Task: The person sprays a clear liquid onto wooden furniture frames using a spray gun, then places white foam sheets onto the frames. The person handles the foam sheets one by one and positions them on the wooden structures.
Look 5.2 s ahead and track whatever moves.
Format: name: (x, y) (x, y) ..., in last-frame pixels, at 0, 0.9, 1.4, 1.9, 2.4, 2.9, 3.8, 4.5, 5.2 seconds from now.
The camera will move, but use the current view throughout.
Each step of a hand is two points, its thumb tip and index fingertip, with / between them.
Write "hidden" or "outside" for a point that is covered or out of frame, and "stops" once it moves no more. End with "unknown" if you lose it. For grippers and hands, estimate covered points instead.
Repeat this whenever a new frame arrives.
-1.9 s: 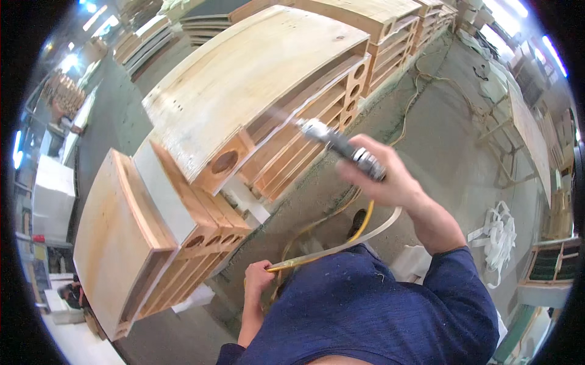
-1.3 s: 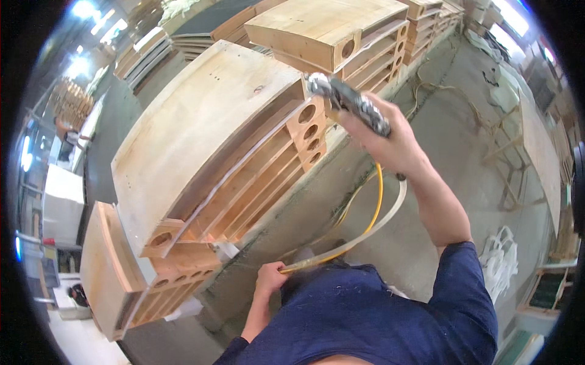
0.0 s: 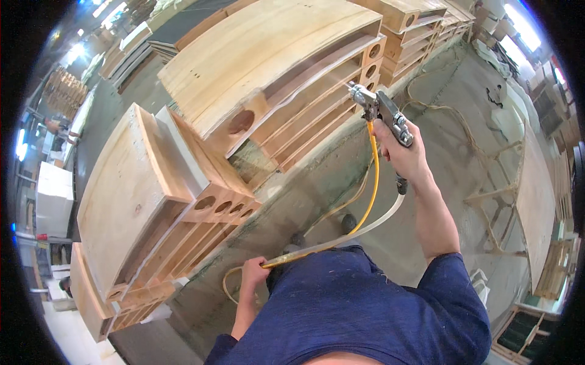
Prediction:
metal spray gun: (384, 111) (416, 61) (261, 131) (177, 65) (254, 136) (406, 31) (403, 13) (289, 129) (443, 53)
yellow and clear hoses: (346, 238) (392, 189) (336, 222) (289, 216) (302, 238) (384, 175) (401, 137) (328, 227) (399, 183)
left hand: (268, 268)/(267, 266) (316, 245)/(311, 245) (288, 261)/(286, 259) (275, 257)/(270, 258) (271, 259)/(267, 258) (308, 228)/(301, 229) (335, 208)/(329, 209) (289, 261)/(285, 262) (321, 231)/(315, 232)
right hand: (374, 125)/(377, 128) (413, 70)/(411, 76) (269, 153)/(266, 129) (172, 85)/(193, 74) (256, 160)/(261, 140) (400, 37)/(404, 50) (397, 14)/(399, 26) (295, 148)/(291, 128) (432, 59)/(432, 64)

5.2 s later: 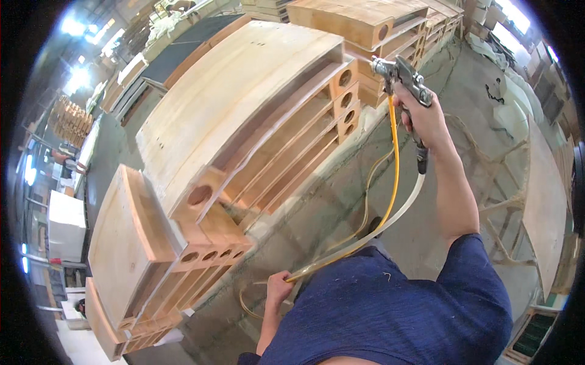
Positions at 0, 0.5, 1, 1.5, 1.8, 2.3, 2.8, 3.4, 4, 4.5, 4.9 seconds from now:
metal spray gun: (405, 79) (452, 66) (452, 42) (453, 31) (462, 26) (440, 18) outside (423, 14) (450, 5) outside (448, 9)
yellow and clear hoses: (360, 244) (429, 177) (438, 126) (448, 94) (459, 82) (459, 72) (434, 62) (435, 77) (459, 59) (454, 43) (458, 62)
left hand: (296, 279)/(292, 280) (353, 231)/(349, 230) (377, 186)/(373, 186) (400, 139)/(395, 140) (420, 126)/(415, 128) (431, 127)/(428, 127) (416, 125)/(411, 130) (400, 130)/(397, 132) (427, 100)/(423, 101) (439, 86)/(435, 88) (427, 104)/(424, 105)
right hand: (390, 92)/(391, 97) (448, 70)/(446, 73) (447, 45)/(447, 49) (451, 31)/(450, 36) (459, 26)/(459, 31) (444, 22)/(440, 20) outside (429, 18)/(425, 16) (448, 7)/(449, 12) outside (446, 11)/(447, 17)

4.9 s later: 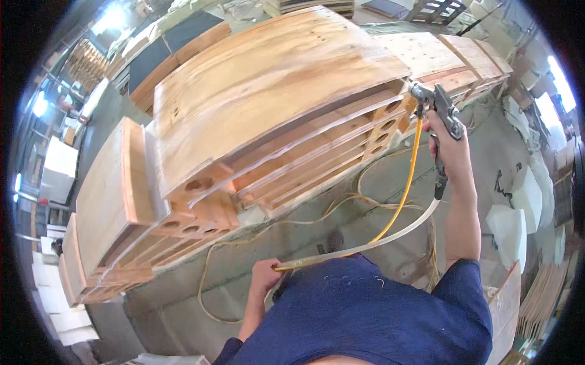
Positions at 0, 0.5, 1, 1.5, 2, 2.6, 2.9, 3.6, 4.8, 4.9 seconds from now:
metal spray gun: (439, 107) (211, 250) (446, 173) (469, 160) (466, 133) (488, 116) (498, 111) (473, 106) (470, 95) (477, 93)
yellow and clear hoses: (364, 247) (266, 290) (340, 287) (415, 251) (441, 204) (474, 171) (489, 166) (478, 163) (467, 153) (471, 149)
left hand: (282, 270)/(280, 268) (241, 293)/(238, 291) (264, 278)/(261, 276) (335, 262)/(333, 259) (376, 223)/(370, 221) (426, 191)/(422, 190) (450, 191)/(447, 189) (441, 199)/(439, 198) (419, 180)/(418, 178) (422, 175)/(421, 172)
right hand: (426, 114)/(425, 128) (220, 267)/(215, 246) (436, 178)/(431, 184) (465, 165)/(464, 167) (465, 137)/(465, 139) (487, 118)/(486, 121) (497, 112)/(496, 116) (477, 112)/(472, 108) (471, 100)/(470, 100) (477, 96)/(476, 98)

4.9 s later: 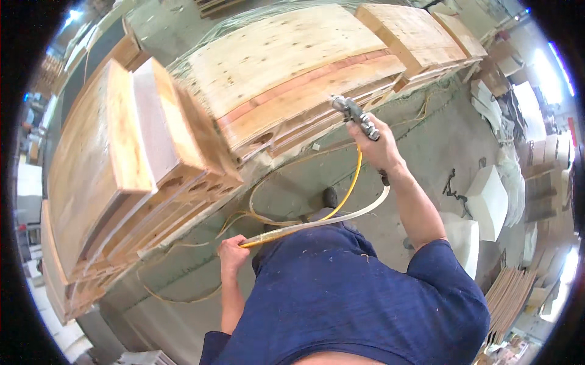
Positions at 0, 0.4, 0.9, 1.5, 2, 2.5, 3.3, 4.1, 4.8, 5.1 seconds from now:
metal spray gun: (356, 116) (430, 76) (410, 37) (306, 130) (348, 183) (442, 113) (467, 101) (486, 89) (471, 85) (455, 58)
yellow and clear hoses: (320, 223) (389, 181) (398, 154) (317, 230) (321, 246) (409, 198) (435, 153) (473, 132) (469, 127) (463, 116)
left hand: (245, 248)/(246, 243) (301, 217)/(301, 213) (318, 217)/(316, 213) (257, 258)/(255, 256) (259, 256)/(258, 254) (336, 221)/(331, 219) (368, 161)/(366, 160) (432, 142)/(428, 141) (438, 151)/(434, 150) (429, 150)/(426, 150)
right hand: (350, 126)/(355, 125) (427, 80)/(425, 86) (407, 39)/(408, 50) (305, 143)/(311, 134) (348, 203)/(354, 189) (441, 122)/(440, 114) (466, 104)/(465, 108) (486, 89)/(483, 92) (474, 91)/(470, 85) (458, 64)/(455, 61)

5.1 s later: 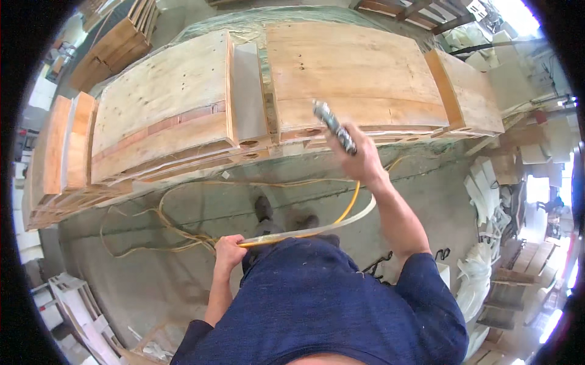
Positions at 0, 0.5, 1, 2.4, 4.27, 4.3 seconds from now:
metal spray gun: (335, 126) (320, 153) (406, 156) (457, 169) (358, 182) (358, 190)
yellow and clear hoses: (313, 231) (283, 224) (336, 218) (400, 220) (326, 247) (328, 247)
left hand: (246, 246)/(243, 243) (225, 223)/(223, 221) (253, 213)/(252, 211) (318, 198)/(308, 197) (260, 248)/(258, 246) (260, 249)/(258, 246)
right hand: (329, 140)/(337, 132) (314, 166)/(323, 158) (400, 163)/(402, 164) (453, 173)/(453, 171) (360, 192)/(365, 183) (358, 201)/(362, 191)

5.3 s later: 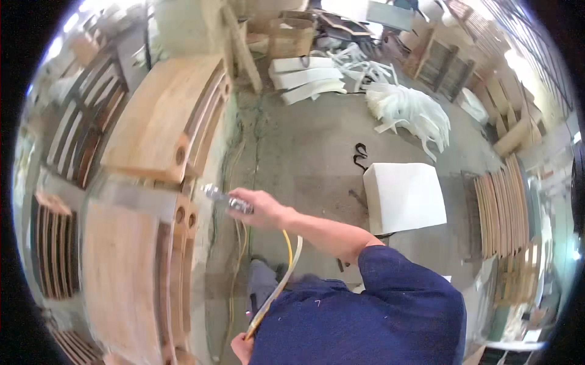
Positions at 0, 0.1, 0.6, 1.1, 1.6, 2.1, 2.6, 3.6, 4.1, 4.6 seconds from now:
metal spray gun: (229, 200) (234, 184) (283, 107) (270, 82) (273, 72) (264, 92) (260, 125) (287, 104) (294, 98) (289, 105)
yellow and clear hoses: (285, 279) (284, 263) (294, 186) (295, 139) (299, 127) (283, 119) (281, 136) (295, 124) (301, 121) (300, 125)
left hand: (248, 334)/(246, 335) (241, 318)/(238, 320) (226, 239)/(221, 238) (236, 213)/(231, 215) (252, 208)/(247, 211) (253, 232)/(249, 234) (248, 250)/(244, 252) (248, 239)/(244, 240) (252, 234)/(248, 236) (252, 236)/(249, 238)
right hand: (238, 205)/(237, 192) (237, 196)/(236, 182) (283, 115)/(283, 110) (275, 88)/(270, 84) (280, 76)/(273, 73) (272, 99)/(265, 93) (269, 132)/(261, 124) (295, 112)/(287, 103) (300, 105)/(293, 97) (297, 115)/(290, 104)

